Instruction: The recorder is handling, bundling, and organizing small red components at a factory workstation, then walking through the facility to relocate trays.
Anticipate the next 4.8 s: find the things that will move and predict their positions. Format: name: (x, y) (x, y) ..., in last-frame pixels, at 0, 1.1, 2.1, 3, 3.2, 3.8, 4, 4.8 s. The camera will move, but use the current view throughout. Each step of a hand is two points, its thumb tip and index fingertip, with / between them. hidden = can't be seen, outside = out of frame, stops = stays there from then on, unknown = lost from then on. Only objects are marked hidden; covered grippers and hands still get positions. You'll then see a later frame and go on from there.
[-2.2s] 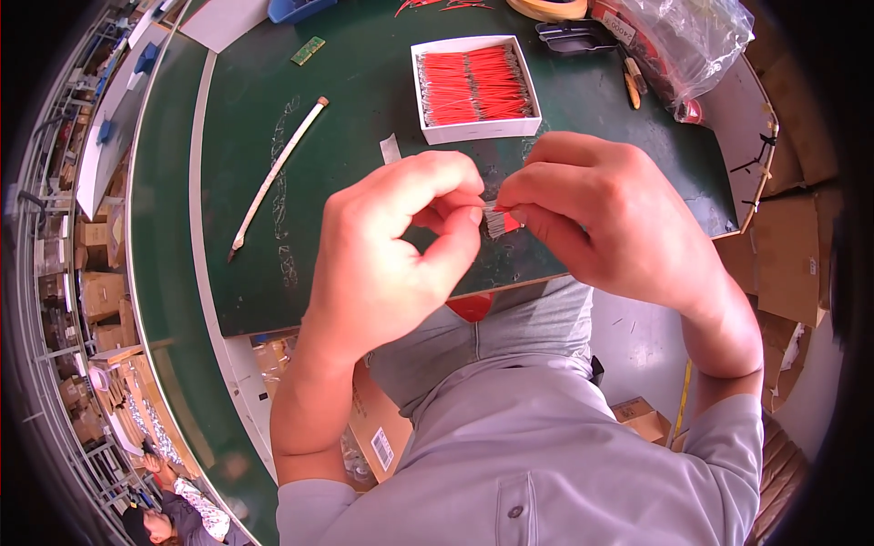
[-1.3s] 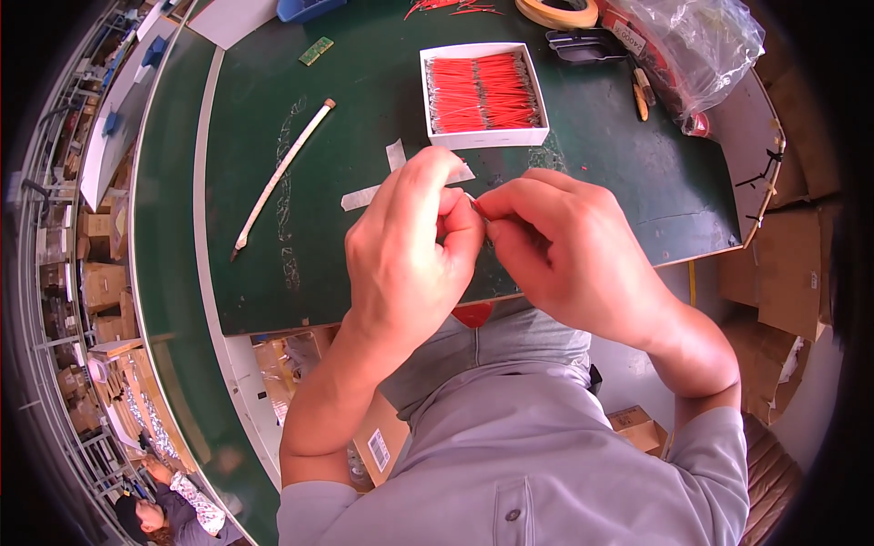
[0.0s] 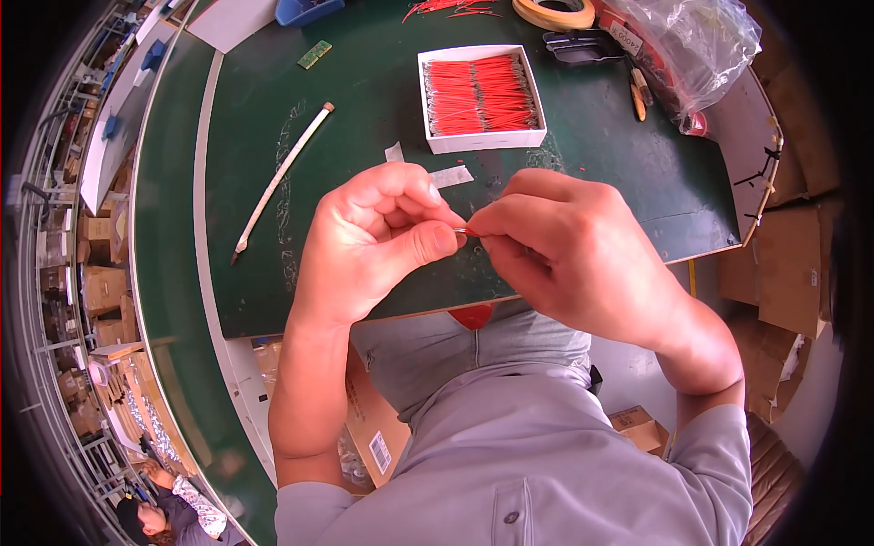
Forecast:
white box full of red wires: (481, 97) (481, 97) (481, 97) (481, 97) (479, 97) (551, 121) (643, 172) (690, 187)
single thin red wire: (466, 231) (476, 246) (450, 105) hidden hidden hidden hidden hidden
left hand: (452, 230)/(437, 202) (461, 248)/(450, 219) (387, 244)/(365, 213) (398, 231)/(387, 217) (397, 237)/(386, 221) (408, 246)/(401, 225) (406, 244)/(397, 223) (496, 249)/(502, 179)
right hand: (506, 242)/(489, 231) (509, 265)/(496, 249) (481, 102)/(472, 94) (544, 149)/(550, 121) (538, 149)/(547, 131) (607, 179)/(616, 166) (680, 232)/(691, 226) (718, 274)/(735, 247)

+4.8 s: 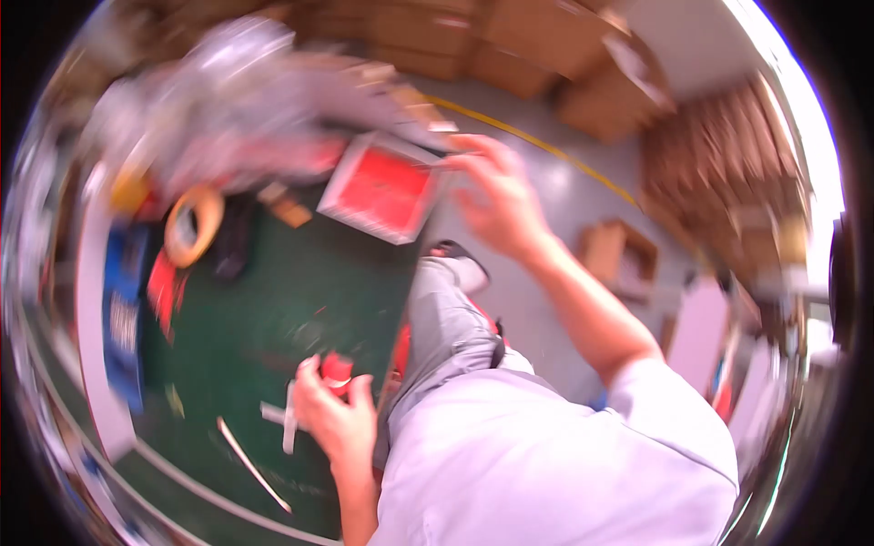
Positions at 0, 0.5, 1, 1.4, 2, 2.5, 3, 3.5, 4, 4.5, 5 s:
left hand: (351, 382)/(306, 362) (270, 326)/(241, 293) (479, 71)/(470, 49) (489, 42)/(478, 32) unknown
right hand: (468, 196)/(453, 170) (550, 285)/(545, 274) unknown

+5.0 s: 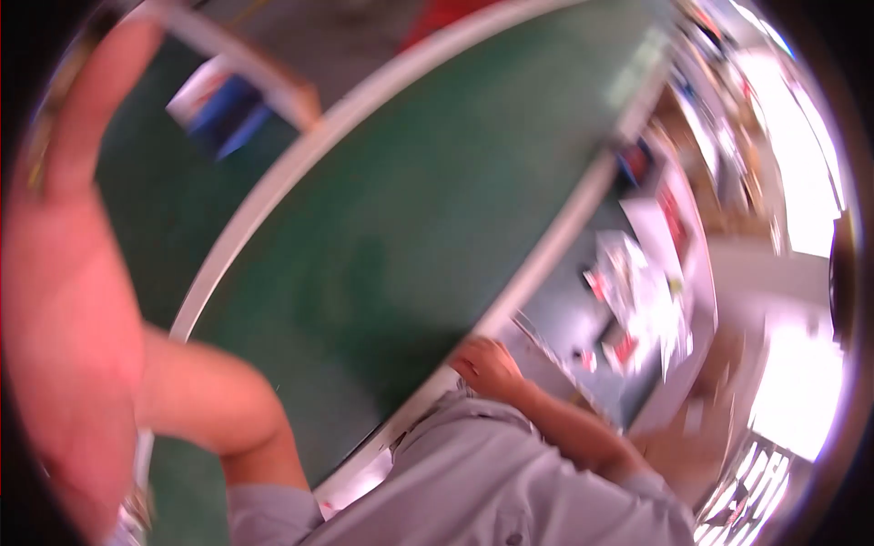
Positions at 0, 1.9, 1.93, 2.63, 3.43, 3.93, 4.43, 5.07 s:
white box half filled with red wires: (621, 348) (618, 370) (616, 370) (616, 376) (603, 368) (598, 369) (601, 354) (605, 355)
banded bundle of red wires: (584, 359) (593, 349) (592, 347) (572, 332) (560, 334) (552, 336) (557, 348) (570, 356)
right hand: (455, 363)/(459, 363) (589, 383)/(594, 386) (588, 386)/(593, 389) (583, 398)/(590, 398) (575, 390)/(583, 391) (572, 389)/(581, 391) (579, 374)/(587, 373) (584, 384)/(598, 376)

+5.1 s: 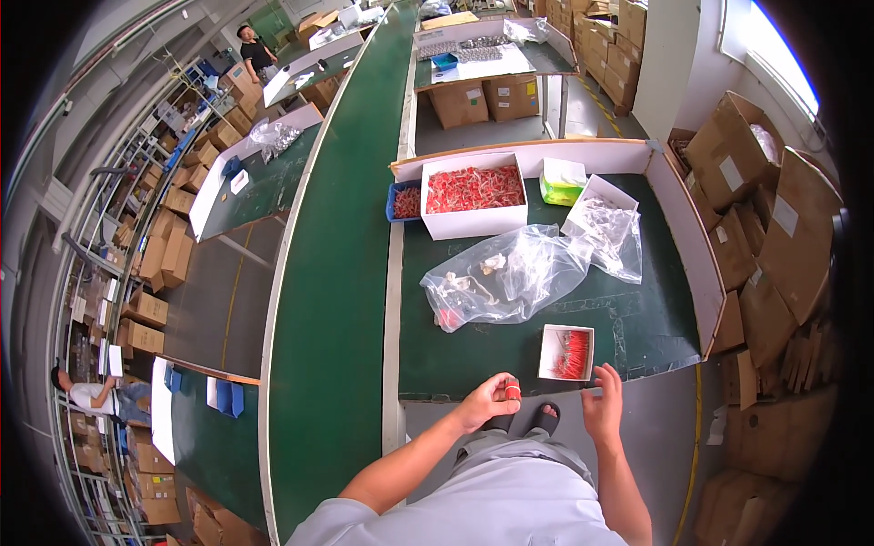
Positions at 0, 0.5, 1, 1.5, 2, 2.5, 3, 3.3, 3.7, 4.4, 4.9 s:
white box half filled with red wires: (567, 354) (567, 354) (567, 354) (567, 354) (568, 354) (557, 344) (645, 437) (667, 492) (704, 518) (734, 534) hidden
banded bundle of red wires: (511, 390) (507, 389) (502, 379) (498, 368) (492, 380) (467, 365) (627, 366) (653, 395) hidden hidden hidden
left hand: (516, 407)/(517, 385) (502, 387)/(512, 383) (500, 355)/(512, 363) (490, 359)/(507, 366) (481, 372)/(498, 375) (460, 356)/(482, 363) (627, 356)/(638, 365) (659, 393)/(658, 392) (668, 397)/(665, 394) (743, 443)/(742, 439) (737, 503)/(737, 497)

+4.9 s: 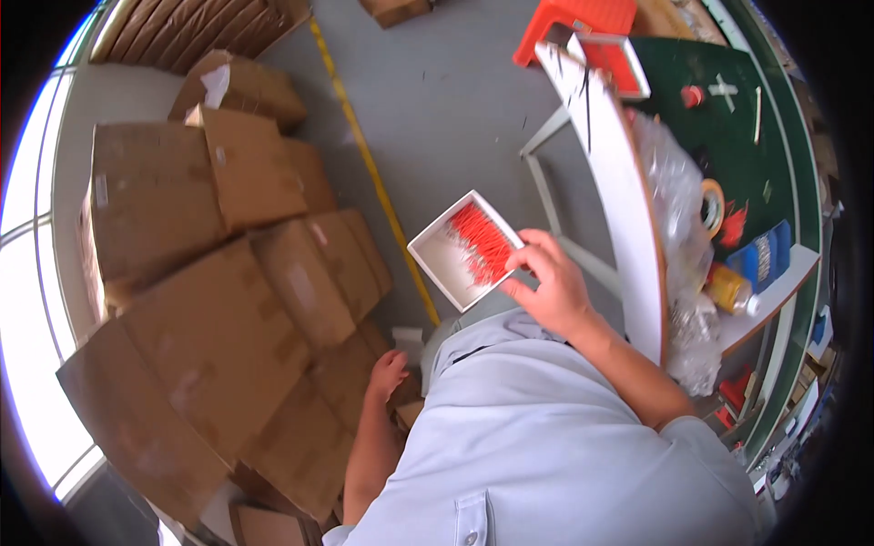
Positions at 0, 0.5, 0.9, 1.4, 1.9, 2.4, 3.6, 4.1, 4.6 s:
white box half filled with red wires: (468, 251) (429, 56) outside (651, 16) (685, 45) (698, 67) stops
banded bundle of red wires: hidden hidden hidden hidden (697, 34) (732, 100) (733, 105) (723, 85) (729, 96)
left hand: (404, 352)/(405, 352) (344, 189)/(343, 193) (326, 74)/(317, 80) outside (690, 35)/(701, 42) (716, 85)/(743, 109) (720, 99)/(745, 116) (710, 80)/(737, 104) (715, 89)/(742, 113)
right hand: (507, 283)/(518, 266) (460, 109)/(479, 94) (516, 1)/(539, 4) (617, 21)/(629, 35) (651, 33)/(655, 50) (634, 18)/(642, 25) (641, 51)/(632, 52) (620, 103)/(623, 113) (638, 91)/(639, 103)

